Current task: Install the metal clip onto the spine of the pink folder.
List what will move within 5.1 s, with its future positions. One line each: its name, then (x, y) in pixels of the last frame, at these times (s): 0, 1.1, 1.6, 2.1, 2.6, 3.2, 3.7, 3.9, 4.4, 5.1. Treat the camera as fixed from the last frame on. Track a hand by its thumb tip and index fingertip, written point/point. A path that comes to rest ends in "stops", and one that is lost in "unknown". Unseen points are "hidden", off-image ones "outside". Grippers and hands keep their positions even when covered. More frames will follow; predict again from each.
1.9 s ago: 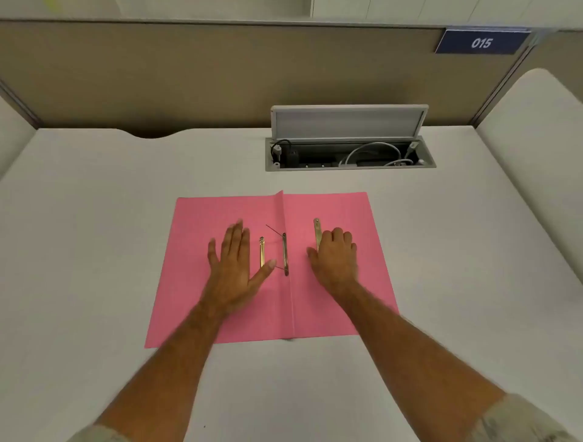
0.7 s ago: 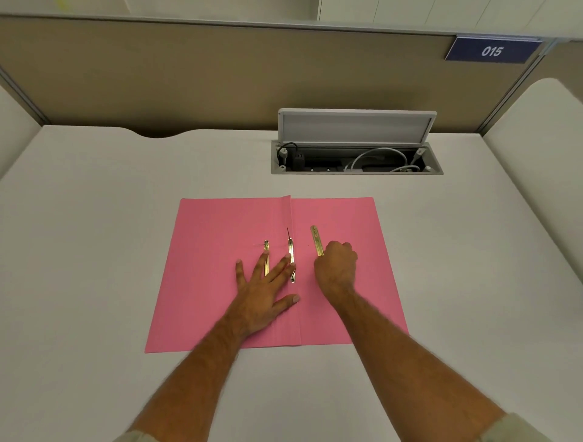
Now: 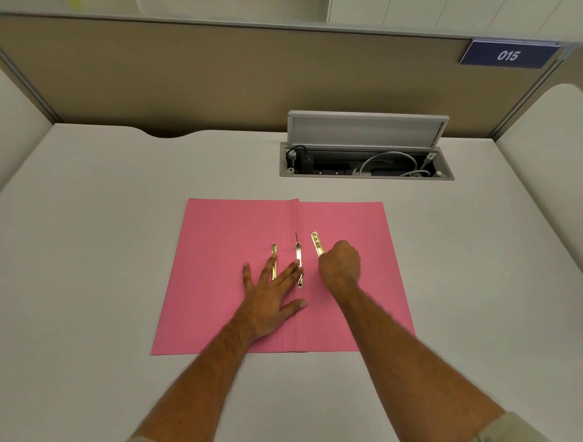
flat gold metal clip bar: (320, 251) (302, 252) (301, 261) (299, 263) (300, 264) stops
left hand: (305, 299)/(300, 264) (306, 299)/(302, 264) (306, 299)/(303, 263) (306, 298)/(301, 262) (306, 297)/(291, 255) (307, 297)/(298, 259) (305, 298)/(300, 264) stops
right hand: (326, 257)/(329, 258) (306, 252)/(302, 247) (304, 261)/(303, 259) (304, 265)/(301, 261) (303, 265)/(299, 261) (305, 255)/(302, 250) (304, 241)/(303, 243) (306, 240)/(304, 244) (298, 238)/(300, 237) (293, 238)/(295, 236)

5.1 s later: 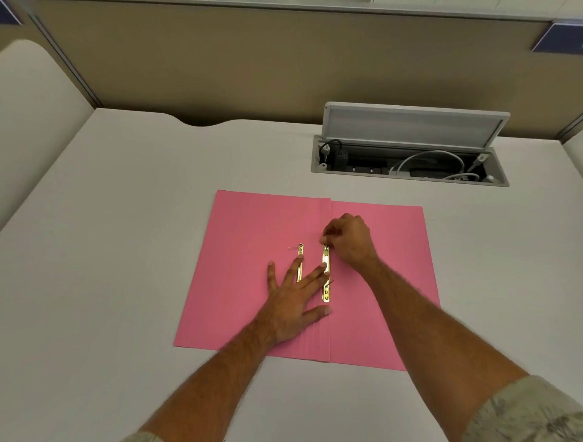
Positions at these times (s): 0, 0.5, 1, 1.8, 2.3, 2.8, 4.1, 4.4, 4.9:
left hand: (330, 305)/(327, 268) (331, 304)/(327, 268) (331, 305)/(327, 268) (330, 304)/(328, 268) (330, 305)/(326, 267) (332, 310)/(326, 268) (332, 311)/(325, 266) (292, 270)/(281, 245) (250, 265)/(211, 249)
right hand: (321, 240)/(323, 237) (324, 232)/(331, 238) (339, 249)/(339, 255) (337, 294)/(328, 291) (332, 299)/(326, 296) (333, 300)/(323, 299) (331, 290)/(341, 298) (320, 301)/(330, 267) (317, 327)/(332, 261)

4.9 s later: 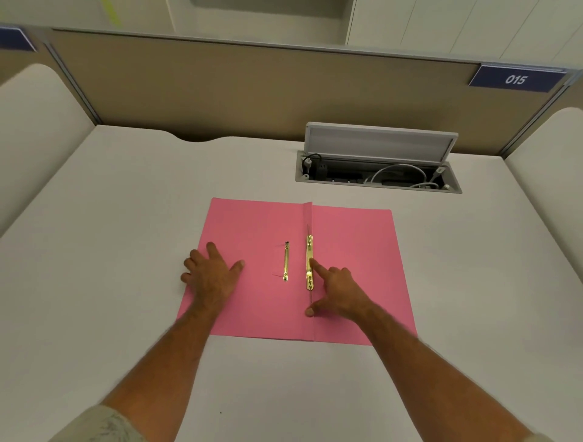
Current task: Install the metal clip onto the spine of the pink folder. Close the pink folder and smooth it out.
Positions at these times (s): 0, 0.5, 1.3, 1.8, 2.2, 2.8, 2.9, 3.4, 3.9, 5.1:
pink folder: (300, 272) (299, 271) (308, 263) (343, 262) (361, 268) (361, 265) (358, 266) (344, 279) (342, 279) (260, 181)
left hand: (242, 261)/(205, 248) (215, 237)/(185, 245) (238, 199)/(250, 195) (324, 197)/(313, 172) (382, 205)/(362, 184) (388, 238)/(377, 218) (391, 255)/(377, 230) (354, 290)/(335, 256) (321, 262)/(296, 251) (222, 174)/(219, 165)
right hand: (301, 312)/(314, 256) (300, 312)/(314, 257) (300, 315)/(314, 255) (350, 206)/(362, 181) (385, 185)/(380, 177) (390, 220)/(396, 205) (386, 226)/(397, 212) (367, 274)/(389, 255) (361, 279)/(384, 260) (309, 189)/(302, 171)

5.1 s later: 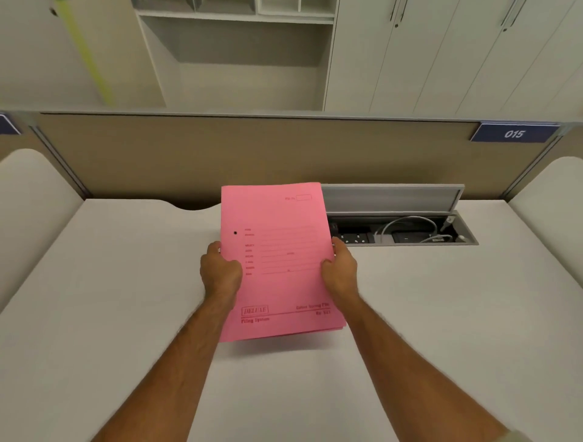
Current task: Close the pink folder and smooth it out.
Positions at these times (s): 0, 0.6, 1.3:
pink folder: (278, 261) (263, 245) (266, 247)
left hand: (235, 257)/(231, 247) (235, 246)/(223, 237) (242, 248)/(228, 236)
right hand: (332, 265)/(322, 246) (292, 251)/(299, 231) (288, 252)/(303, 234)

